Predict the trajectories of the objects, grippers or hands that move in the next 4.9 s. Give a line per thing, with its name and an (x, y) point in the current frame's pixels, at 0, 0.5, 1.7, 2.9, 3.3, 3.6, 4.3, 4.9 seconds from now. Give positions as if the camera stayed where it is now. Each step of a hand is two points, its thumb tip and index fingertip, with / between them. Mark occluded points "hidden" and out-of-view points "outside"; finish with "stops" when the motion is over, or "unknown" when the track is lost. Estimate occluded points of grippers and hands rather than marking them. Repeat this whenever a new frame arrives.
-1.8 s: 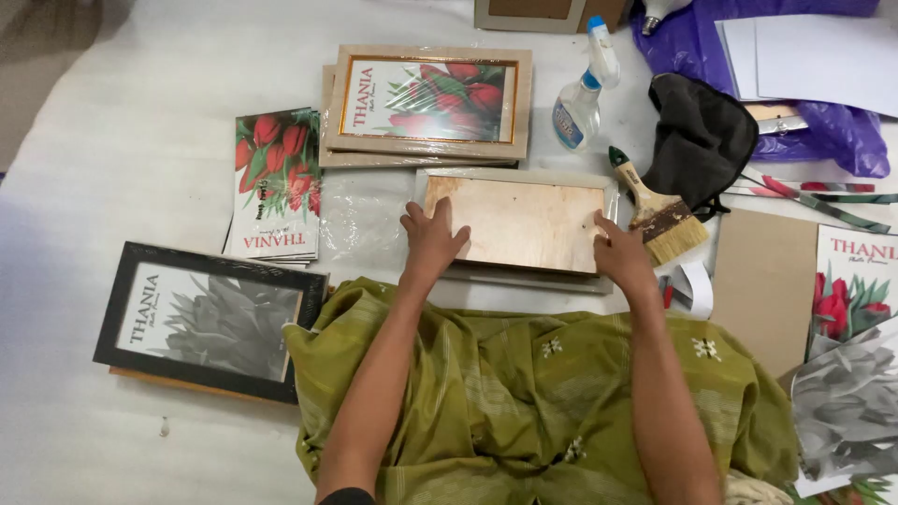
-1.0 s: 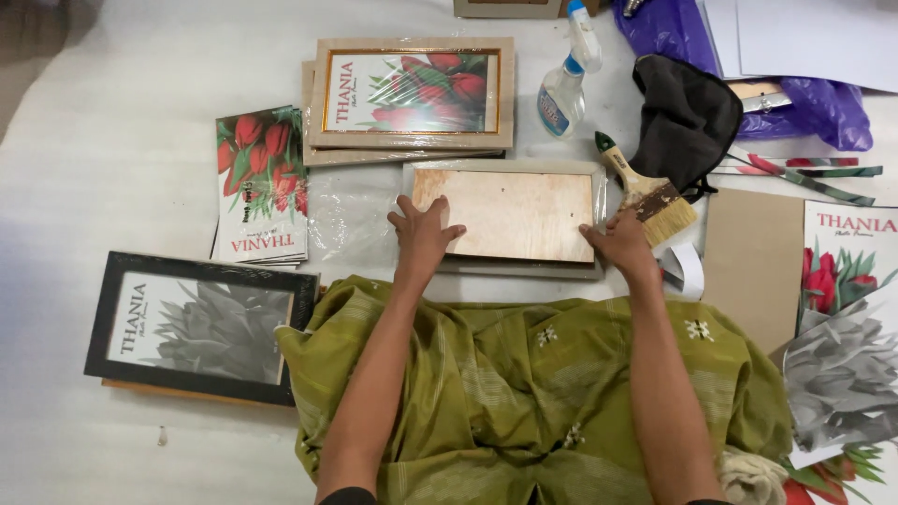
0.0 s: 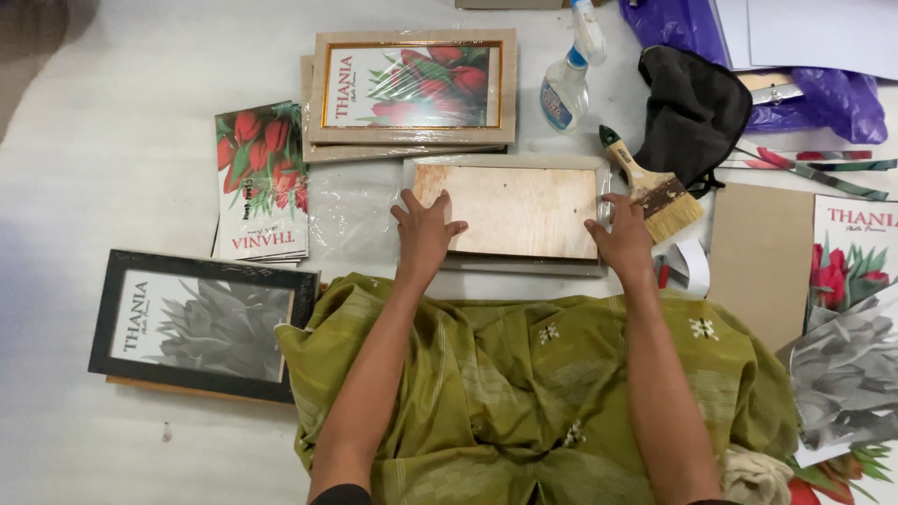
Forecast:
left hand: (468, 224)/(445, 195) (466, 226)/(442, 198) (466, 224)/(443, 198) (476, 246)/(465, 198) (497, 261)/(499, 213) (497, 255)/(503, 214) stops
right hand: (589, 225)/(606, 201) (585, 225)/(612, 215) (579, 226)/(609, 204) (557, 254)/(608, 199) (552, 252)/(608, 197) (582, 236)/(607, 206) (542, 295)/(560, 261) (540, 291)/(543, 262)

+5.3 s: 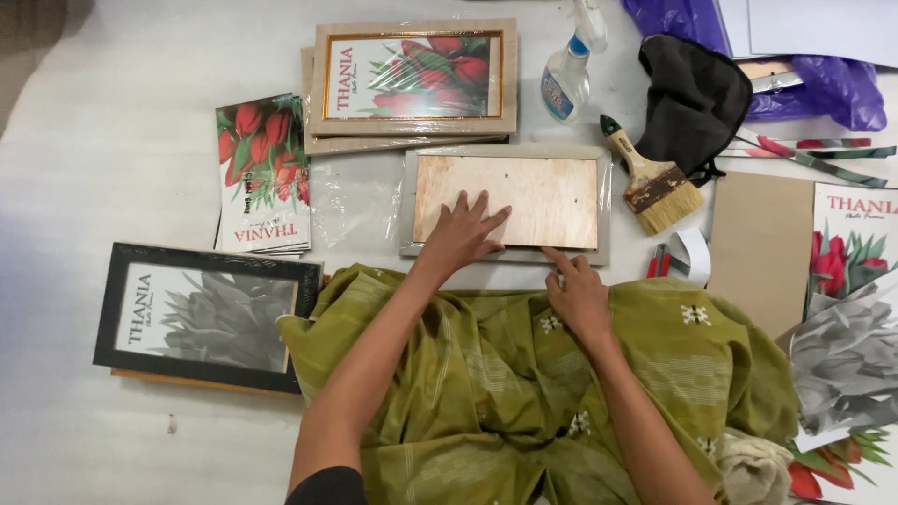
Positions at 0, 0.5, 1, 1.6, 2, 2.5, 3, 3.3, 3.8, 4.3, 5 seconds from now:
wide paintbrush with green-tipped handle: (650, 175) (650, 175) (650, 175) (650, 175) (650, 175) (650, 175) (650, 175) (650, 175) (650, 175) (655, 180) (707, 161)
left hand: (498, 245)/(506, 209) (498, 243)/(505, 209) (496, 245)/(505, 209) (449, 252)/(464, 211) (460, 238)/(465, 211) (454, 241)/(466, 215) (489, 225)/(480, 207) (513, 233)/(515, 195) (503, 215)/(491, 177) (506, 220)/(492, 178) (490, 207)/(472, 188)
right hand: (557, 279)/(546, 250) (557, 278)/(542, 250) (550, 252)/(537, 233) (496, 245)/(489, 223) (485, 267)/(468, 238) (485, 262)/(468, 245) (552, 225)/(554, 190) (550, 223)/(550, 194) (520, 213)/(535, 178) (593, 180)/(597, 163) (700, 159)/(715, 141)

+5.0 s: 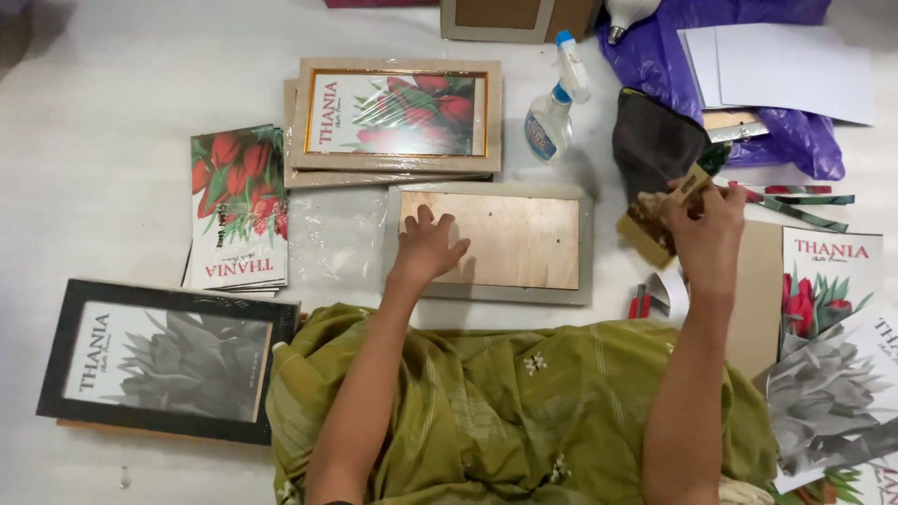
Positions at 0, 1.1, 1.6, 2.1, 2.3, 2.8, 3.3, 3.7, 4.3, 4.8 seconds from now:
wide paintbrush with green-tipped handle: (671, 210) (579, 238) (629, 185) (612, 199) (636, 213) (532, 255) (543, 229) (617, 195) (587, 206) (657, 181)
left hand: (464, 243)/(446, 224) (473, 266)/(460, 232) (547, 301)/(555, 277) (536, 280)/(516, 230) (533, 281)/(518, 234) (539, 241)/(538, 254) (539, 228)/(535, 240) (486, 275)/(467, 258) (489, 281)/(468, 262) (529, 268)/(527, 244)
right hand: (664, 205)/(676, 189) (580, 254)/(574, 249) (622, 201)/(610, 176) (603, 165)/(595, 187) (628, 173)/(636, 168) (572, 204)/(565, 218) (529, 252)/(533, 235) (596, 203)/(603, 211) (571, 200)/(571, 226) (644, 181)/(645, 194)

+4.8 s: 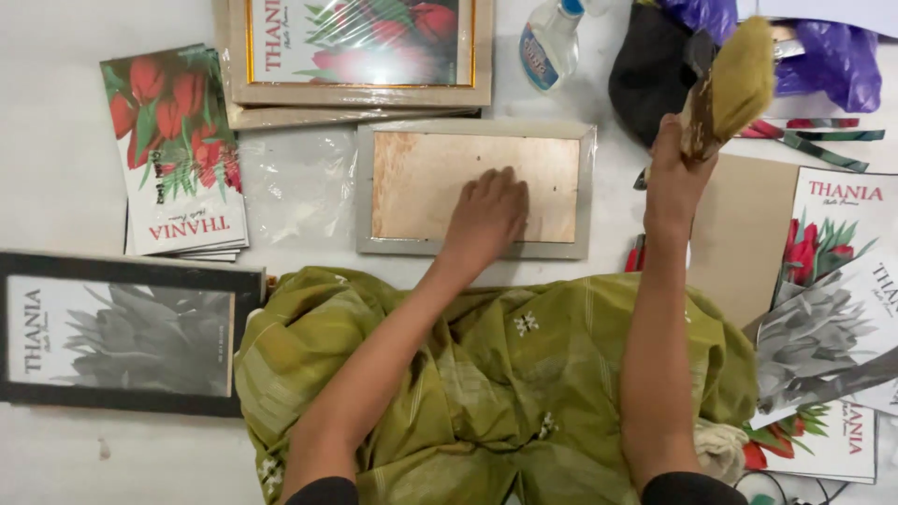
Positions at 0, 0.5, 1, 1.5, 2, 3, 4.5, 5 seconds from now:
wide paintbrush with green-tipped handle: (702, 119) (689, 95) (645, 74) (592, 142) (654, 131) (598, 130) (529, 174) (583, 132)
left hand: (524, 215)/(522, 186) (573, 215)/(565, 152) (488, 213)/(478, 180) (451, 200)/(421, 176) (450, 199)/(420, 173) (451, 197)/(424, 188) (434, 184)/(427, 174) (424, 177)/(423, 163)
right hand: (671, 112)/(668, 128) (666, 125)/(683, 107) (650, 140)/(667, 93) (619, 158)/(612, 130) (646, 104)/(656, 129) (584, 140)/(577, 117) (535, 203)/(513, 198) (558, 125)/(567, 113)

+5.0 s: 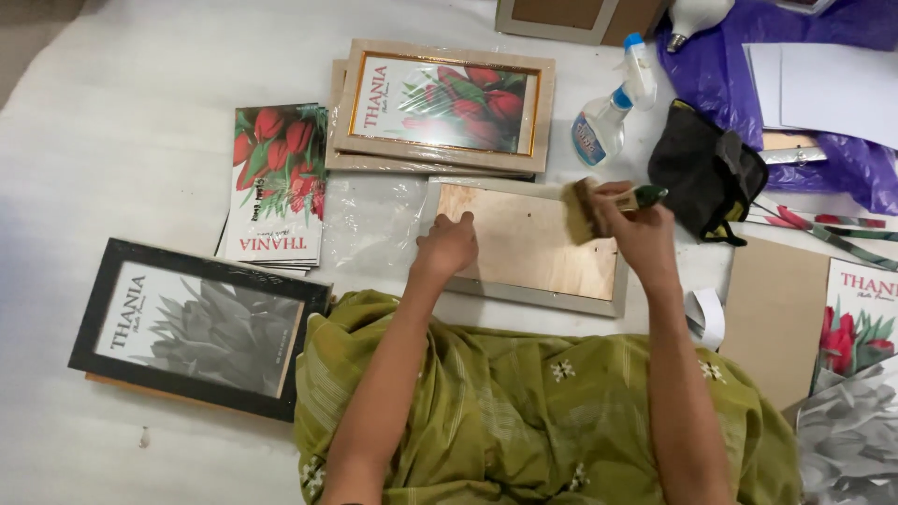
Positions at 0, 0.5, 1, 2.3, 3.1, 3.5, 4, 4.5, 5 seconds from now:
wide paintbrush with green-tipped handle: (605, 208) (509, 277) (552, 230) (466, 223) (644, 260) (472, 276) (659, 284) (514, 251) (667, 262)
left hand: (465, 236)/(465, 225) (462, 234)/(466, 219) (402, 161)/(410, 140) (404, 156)/(405, 146) (420, 153)/(420, 144) (435, 156)/(434, 151) (436, 155)/(435, 151) (443, 156)/(442, 154) (452, 160)/(450, 156)
right hand: (584, 200)/(591, 192) (508, 283)/(503, 279) (551, 246)/(544, 228) (464, 249)/(449, 234) (635, 263)/(633, 257) (473, 271)/(467, 266) (655, 276)/(656, 271) (505, 247)/(506, 239) (668, 254)/(669, 247)

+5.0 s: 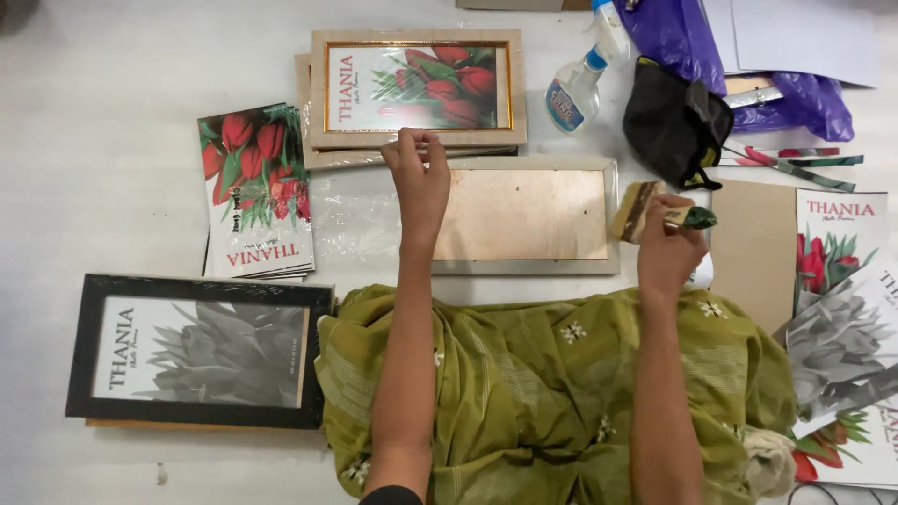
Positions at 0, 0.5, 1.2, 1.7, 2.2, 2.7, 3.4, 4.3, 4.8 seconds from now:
wide paintbrush with green-tipped handle: (655, 213) (471, 199) (528, 171) (444, 203) (465, 269) (607, 181) (563, 197) stops
left hand: (436, 140)/(433, 136) (428, 138)/(423, 138) (419, 135)/(415, 131) (397, 129)/(394, 127) (408, 126)/(405, 124) (420, 130)/(418, 129) (459, 148)/(455, 149) (490, 256)/(476, 199) (491, 250)/(477, 194)
right hand: (656, 206)/(656, 199) (459, 193)/(469, 189) (520, 179)/(521, 164) (453, 219)/(444, 207) (472, 281)/(463, 284) (586, 182)/(593, 172) (558, 192)/(555, 189) (557, 210)/(553, 185) (558, 207)/(561, 179)

